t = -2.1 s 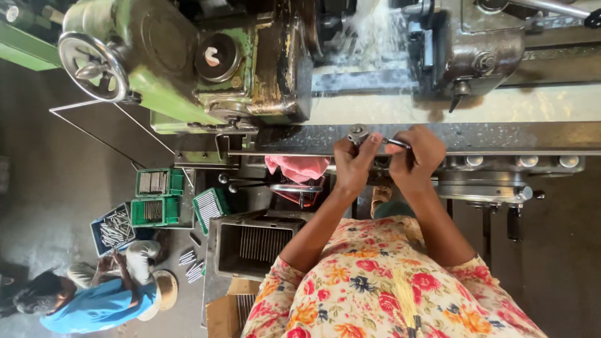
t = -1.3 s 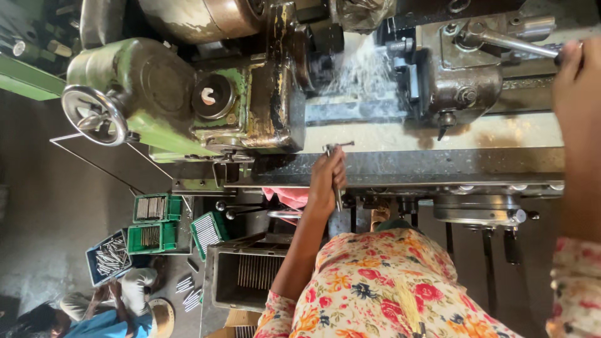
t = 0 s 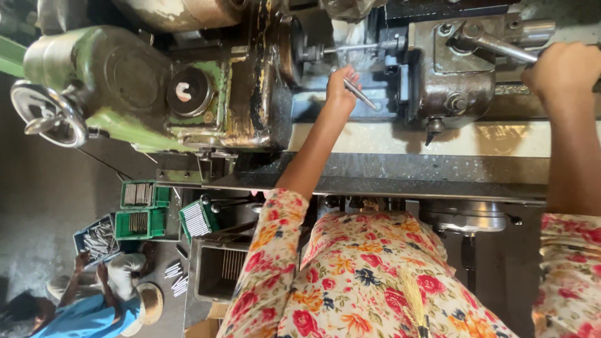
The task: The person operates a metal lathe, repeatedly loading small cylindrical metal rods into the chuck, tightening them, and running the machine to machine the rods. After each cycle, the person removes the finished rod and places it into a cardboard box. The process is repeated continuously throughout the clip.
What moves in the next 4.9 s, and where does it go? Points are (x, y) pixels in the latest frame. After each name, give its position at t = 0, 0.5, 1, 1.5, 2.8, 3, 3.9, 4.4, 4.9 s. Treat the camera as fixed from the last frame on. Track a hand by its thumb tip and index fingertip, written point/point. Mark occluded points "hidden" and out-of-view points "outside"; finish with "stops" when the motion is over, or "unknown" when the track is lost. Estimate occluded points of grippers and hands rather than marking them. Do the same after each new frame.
steel tailstock lever with black knob: (507, 50) (508, 49) (488, 60) (503, 48) (510, 46) (511, 47) (508, 48) (503, 54) (511, 52)
small cylindrical steel rod: (357, 93) (365, 61) (353, 68) (349, 75) (349, 58) (353, 56) (348, 56) (346, 53) (349, 50)
small cylindrical steel rod: (351, 47) (351, 47) (358, 78) (354, 67) (346, 52) (344, 58) hidden hidden (333, 79)
metal ring clamp with screw: (335, 72) (334, 59) (327, 58) (323, 79) (317, 69) (319, 67) (317, 65) (317, 58) (315, 53)
metal ring clamp with screw: (317, 53) (317, 53) (324, 57) (331, 60) (322, 52) (322, 54) hidden hidden (308, 72)
left hand: (350, 52)/(353, 55) (352, 33)/(351, 35) (344, 33)/(345, 37) (335, 46)/(334, 46) (323, 40)/(326, 39) (326, 40)/(330, 42) (325, 35)/(327, 37) (321, 40)/(324, 41) (316, 51)/(315, 50)
right hand: (528, 71)/(550, 71) (531, 73)/(548, 73) (495, 94)/(514, 100) (516, 70)/(531, 58) (527, 68)/(542, 55) (529, 74)/(544, 66) (531, 73)/(547, 69) (528, 82)/(536, 75) unknown

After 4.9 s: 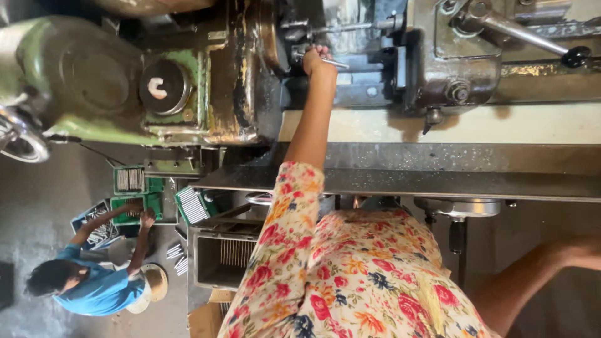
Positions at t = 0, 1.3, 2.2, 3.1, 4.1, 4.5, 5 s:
small cylindrical steel rod: (329, 62) (305, 180) (288, 208) (262, 254) hidden hidden hidden
metal ring clamp with screw: (300, 55) (307, 179) (304, 204) (438, 232) (457, 248) (447, 247) (427, 252)
left hand: (309, 31)/(308, 30) (319, 171)/(313, 174) (292, 192)/(295, 189) (269, 248)/(260, 248) (261, 277)/(250, 274) (292, 309)/(287, 296) (295, 305)/(293, 292)

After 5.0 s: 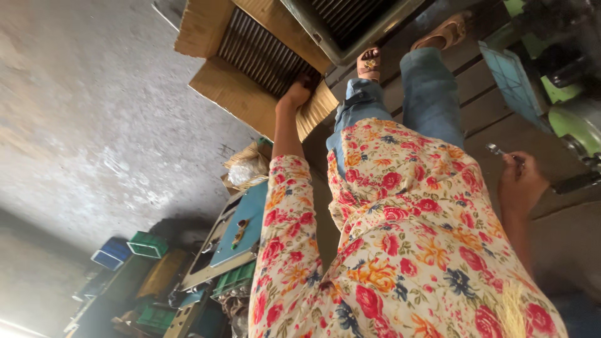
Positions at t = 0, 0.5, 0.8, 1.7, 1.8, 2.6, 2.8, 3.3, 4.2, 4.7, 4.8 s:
small cylindrical steel rod: hidden (377, 27) (497, 34) (460, 85) (478, 59) (415, 46) (453, 32) outside outside outside outside
metal ring clamp with screw: (494, 149) (463, 105) (517, 38) (459, 82) (476, 50) (459, 8) outside outside outside outside outside
left hand: (315, 82)/(318, 68) (372, 30)/(378, 14) (488, 45)/(520, 18) (471, 88)/(485, 81) (495, 64)/(504, 51) (467, 12)/(460, 11) outside outside outside outside outside
right hand: (507, 157)/(510, 159) (474, 109)/(483, 106) (522, 53)/(526, 51) (465, 63)/(448, 84) (481, 56)/(463, 72) (475, 52)/(486, 38) (522, 35)/(541, 18) (576, 28)/outside outside outside outside

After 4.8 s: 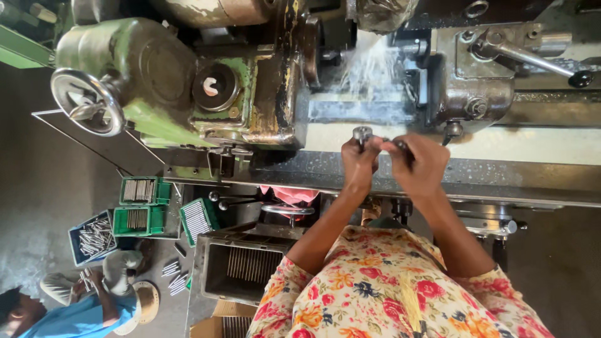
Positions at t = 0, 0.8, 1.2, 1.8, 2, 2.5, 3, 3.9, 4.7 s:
steel tailstock lever with black knob: (537, 62) (530, 59) (527, 61) (514, 73) (524, 67) (529, 60) (528, 58) (534, 56) (516, 65)
small cylindrical steel rod: hidden (371, 51) (371, 51) (376, 86) (383, 77) (382, 68) (372, 68) (368, 57) (361, 59)
small cylindrical steel rod: (362, 143) (379, 106) (391, 66) (379, 75) (383, 84) (387, 74) (375, 73) (371, 61) (375, 54)
metal ring clamp with screw: hidden (341, 55) (341, 55) (355, 65) (360, 68) (359, 68) (349, 65) (346, 55) (342, 57)
metal ring clamp with screw: (362, 133) (375, 75) (359, 63) (349, 65) (353, 79) (354, 82) (343, 78) (340, 66) (340, 66)
left hand: (380, 138)/(379, 145) (376, 74)/(385, 84) (369, 38)/(368, 42) (368, 43)/(368, 40) (367, 52)/(367, 48) (356, 61)/(361, 62) (350, 57)/(351, 59) (341, 41)/(349, 44) (349, 45)/(349, 47)
right hand: (386, 139)/(396, 143) (548, 66)/(558, 76) (551, 85)/(569, 82) (537, 113)/(549, 112) (549, 95)/(560, 91) (556, 82)/(560, 74) (553, 81)/(557, 72) (558, 80)/(563, 73) (529, 99)/(550, 101)

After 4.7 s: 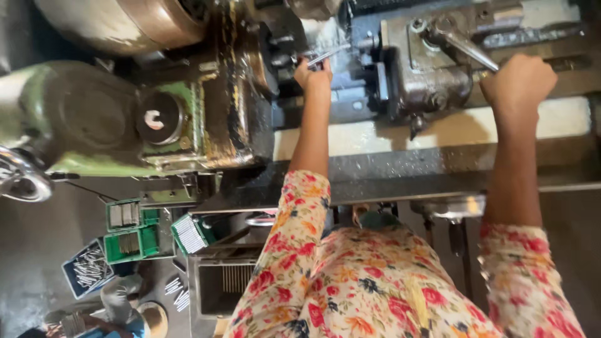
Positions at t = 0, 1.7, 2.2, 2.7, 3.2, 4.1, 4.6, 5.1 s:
small cylindrical steel rod: (315, 61) (314, 88) (186, 212) (284, 232) (293, 265) (283, 279) hidden hidden
metal ring clamp with screw: (296, 60) (284, 82) (188, 217) (285, 229) (312, 258) (357, 246) (475, 300) (454, 284)
metal ring clamp with screw: (294, 71) (293, 59) (293, 59) hidden hidden hidden hidden hidden
left hand: (301, 47)/(302, 48) (295, 59)/(296, 58) (204, 201)/(202, 202) (297, 220)/(294, 222) (321, 247)/(309, 256) (291, 267)/(286, 266) unknown

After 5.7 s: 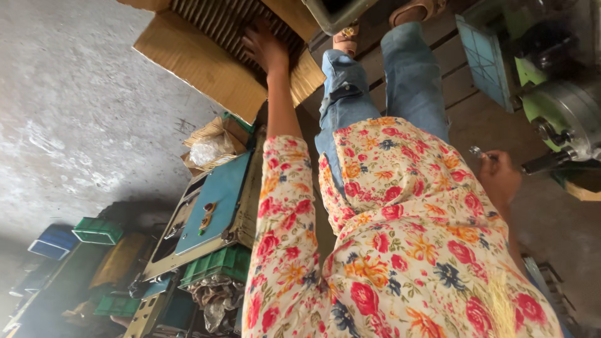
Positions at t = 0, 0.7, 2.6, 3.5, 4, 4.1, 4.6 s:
small cylindrical steel rod: hidden (381, 9) hidden outside outside outside outside
metal ring clamp with screw: (476, 151) (447, 56) outside outside outside outside outside
left hand: (274, 29)/(259, 6) outside unknown
right hand: (482, 151)/(489, 153) (455, 68)/(462, 65) outside outside outside outside outside

